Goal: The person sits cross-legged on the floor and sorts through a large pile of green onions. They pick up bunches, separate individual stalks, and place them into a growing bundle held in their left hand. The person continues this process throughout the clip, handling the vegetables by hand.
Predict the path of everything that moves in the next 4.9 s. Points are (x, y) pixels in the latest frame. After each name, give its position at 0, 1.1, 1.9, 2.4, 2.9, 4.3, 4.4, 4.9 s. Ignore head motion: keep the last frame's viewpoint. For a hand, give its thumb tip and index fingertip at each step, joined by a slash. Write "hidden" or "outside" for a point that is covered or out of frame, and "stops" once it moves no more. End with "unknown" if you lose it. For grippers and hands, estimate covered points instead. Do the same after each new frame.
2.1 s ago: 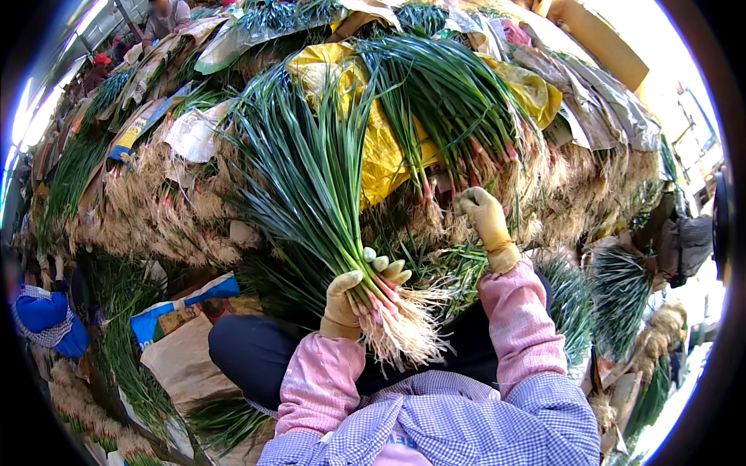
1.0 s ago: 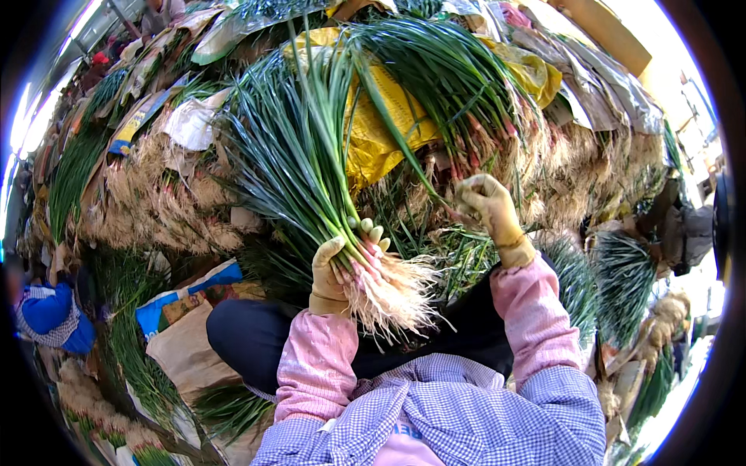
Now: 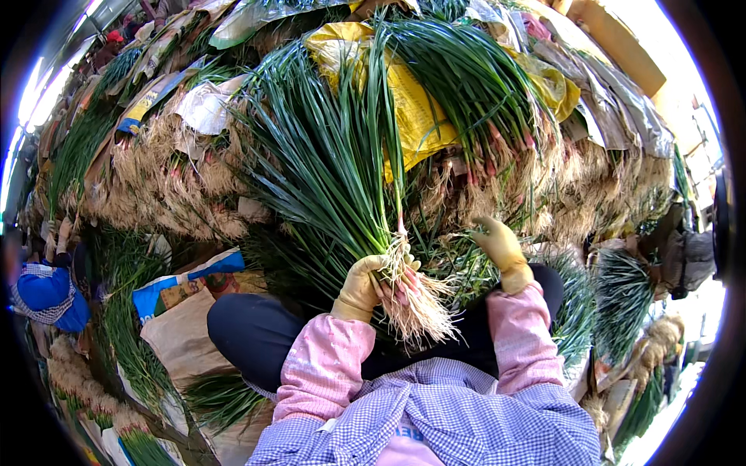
large bundle of green onions: (340, 192) (337, 179) (345, 179) (353, 182) (350, 183) (346, 180) stops
left hand: (379, 260)/(403, 247) (367, 250)/(395, 224) (386, 253)/(401, 239) (388, 254)/(407, 242) (380, 252)/(403, 235) (378, 257)/(397, 233) (381, 253)/(401, 231) (383, 255)/(403, 230)
right hand: (473, 232)/(476, 218) (465, 148)/(466, 147) (416, 206)/(411, 212) (427, 205)/(423, 205) (430, 231)/(429, 223) (485, 179)/(485, 178) (467, 154)/(472, 152) (456, 166)/(458, 163)

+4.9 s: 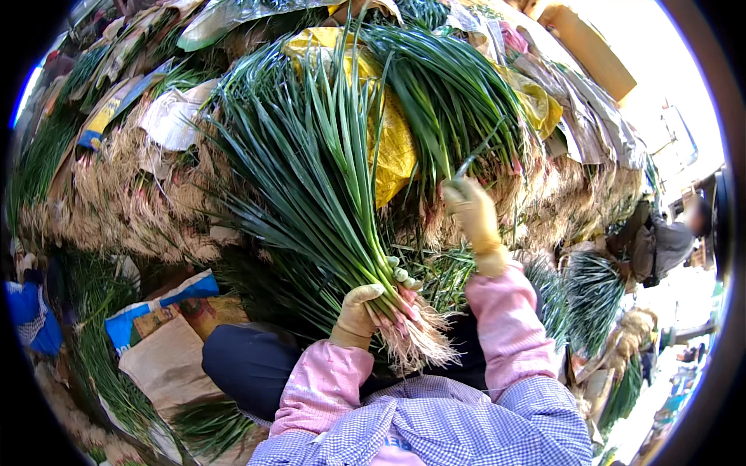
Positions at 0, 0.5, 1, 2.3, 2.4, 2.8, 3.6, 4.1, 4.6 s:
large bundle of green onions: (332, 210) (343, 212) (375, 209) (336, 214) (346, 222) (355, 215) (341, 224) (334, 222) (345, 221)
thin green onion stalk: (441, 140) (487, 165) (560, 334) hidden hidden hidden hidden hidden hidden
left hand: (379, 288)/(396, 260) (378, 283)/(395, 252) (381, 276)/(400, 249) (350, 273)/(383, 242) (354, 284)/(391, 255) (381, 273)/(406, 259) (349, 292)/(382, 258) (344, 301)/(376, 267) (367, 281)/(394, 259)
right hand: (446, 190)/(447, 187) (514, 245)/(504, 237) (535, 355)/(542, 354) (436, 199)/(443, 193) (426, 193)/(434, 187) (424, 263)/(422, 263) (390, 276)/(399, 266) (422, 237)/(424, 230) (450, 253)/(446, 236)

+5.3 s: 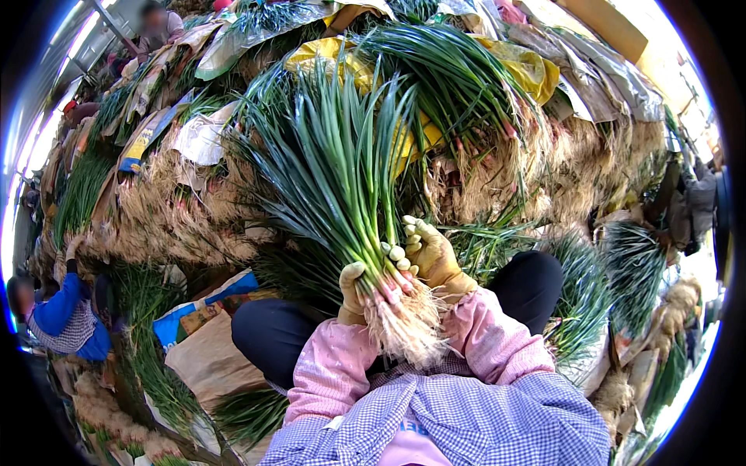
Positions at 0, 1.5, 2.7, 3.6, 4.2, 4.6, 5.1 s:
large bundle of green onions: (350, 210) (312, 200) (350, 187) (357, 191) (390, 187) (404, 138) (375, 110)
left hand: (355, 264)/(388, 245) (328, 275)/(362, 227) (382, 259)/(409, 226) (388, 250)/(414, 235) (416, 208)/(437, 199) (440, 118)/(452, 118) (370, 70)/(387, 59)
right hand: (421, 217)/(409, 218) (560, 340)/(564, 341) (563, 342)/(569, 343) (430, 211)/(423, 222) (472, 209)/(472, 203) (528, 194)/(492, 179) (594, 210)/(588, 193)

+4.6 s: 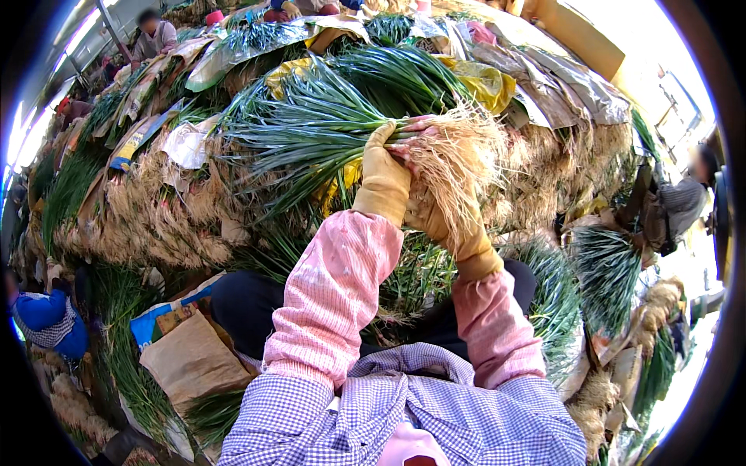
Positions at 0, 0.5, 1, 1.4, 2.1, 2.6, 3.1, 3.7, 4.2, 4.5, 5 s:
large bundle of green onions: (356, 134) (333, 112) (87, 297) (181, 397) (207, 389) stops
small bundle of green onions: hidden hidden hidden hidden hidden hidden hidden (419, 117) (337, 157) (344, 155) (331, 176)
single green onion: hidden hidden hidden hidden hidden hidden hidden hidden (377, 154) (380, 160) (365, 164)
left hand: (392, 122)/(402, 122) (332, 82)/(345, 73) (64, 304)/(74, 281) (208, 383)/(215, 375) (218, 360)/(215, 349) (364, 273)/(339, 227) (386, 275)/(359, 236) (366, 218)/(378, 228) (343, 208)/(354, 205) (332, 215)/(336, 213) (360, 218)/(370, 216)
right hand: (472, 183)/(438, 173) (539, 195)/(532, 179) (409, 230)/(398, 221) (370, 225)/(363, 224) (417, 242)/(410, 227) (342, 252)/(339, 245) (352, 255)/(349, 256) (427, 170)/(432, 164) (419, 193)/(418, 192) (378, 224)/(378, 218) (390, 214)/(392, 210)

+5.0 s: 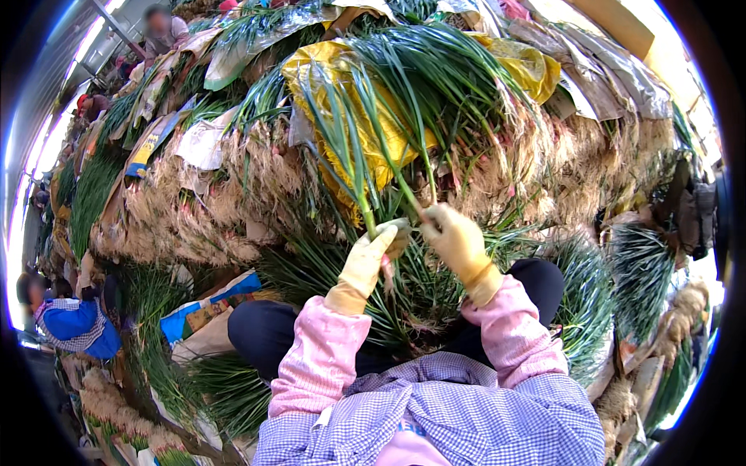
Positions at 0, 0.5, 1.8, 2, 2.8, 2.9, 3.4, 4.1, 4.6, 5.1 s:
small bundle of green onions: (356, 181) (341, 175) (327, 184) (322, 188) (357, 204) (353, 207) (351, 197) (332, 197) (331, 178) (337, 186)
thin green onion stalk: hidden hidden hidden hidden hidden hidden (417, 121) (413, 155) (635, 269) hidden
left hand: (390, 229)/(401, 226) (369, 239)/(382, 243) (361, 233)/(375, 228) (353, 237)/(364, 220) (392, 274)/(392, 262) (390, 276)/(388, 267) (382, 259)/(382, 246) (377, 251)/(381, 236) (382, 224)/(384, 212) (370, 247)/(377, 234)
right hand: (423, 224)/(425, 218) (431, 263)/(425, 251) (444, 285)/(435, 278) (450, 199)/(449, 192) (386, 239)/(386, 241) (390, 246)/(395, 246) (437, 181)/(439, 176) (428, 222)/(434, 213) (576, 330)/(579, 327) (453, 189)/(457, 180)

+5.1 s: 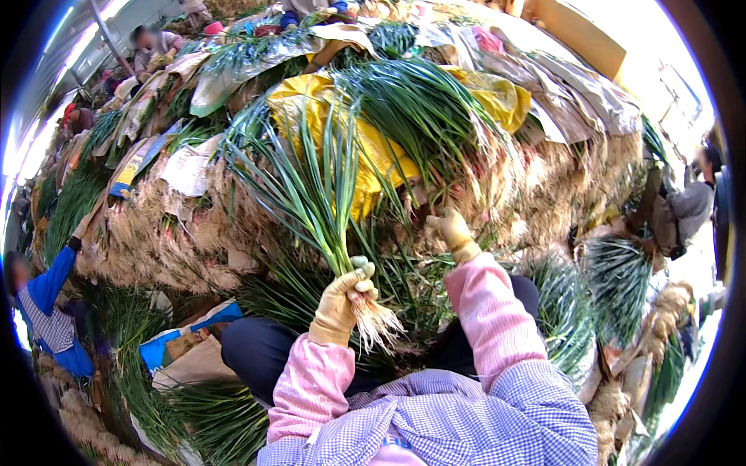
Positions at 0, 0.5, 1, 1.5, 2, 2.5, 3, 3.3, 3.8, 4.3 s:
small bundle of green onions: (323, 216) (348, 235) (326, 225) (346, 232) (347, 238) (305, 215) (343, 219) (349, 228) (341, 237) (301, 225)
left hand: (355, 273)/(361, 261) (389, 289)/(387, 280) (363, 275)/(368, 256) (384, 284)/(382, 278) (386, 296)/(383, 285) (349, 272)/(347, 239) (385, 267)/(384, 259) (383, 280)/(382, 272) (380, 291)/(377, 279) (341, 275)/(342, 256)
right hand: (430, 217)/(433, 209) (392, 247)/(386, 251) (436, 220)/(442, 212) (397, 272)/(389, 259) (386, 246)/(381, 248) (453, 194)/(460, 184) (401, 262)/(399, 265) (393, 253)/(384, 259) (384, 276)/(388, 275) (459, 206)/(459, 202)

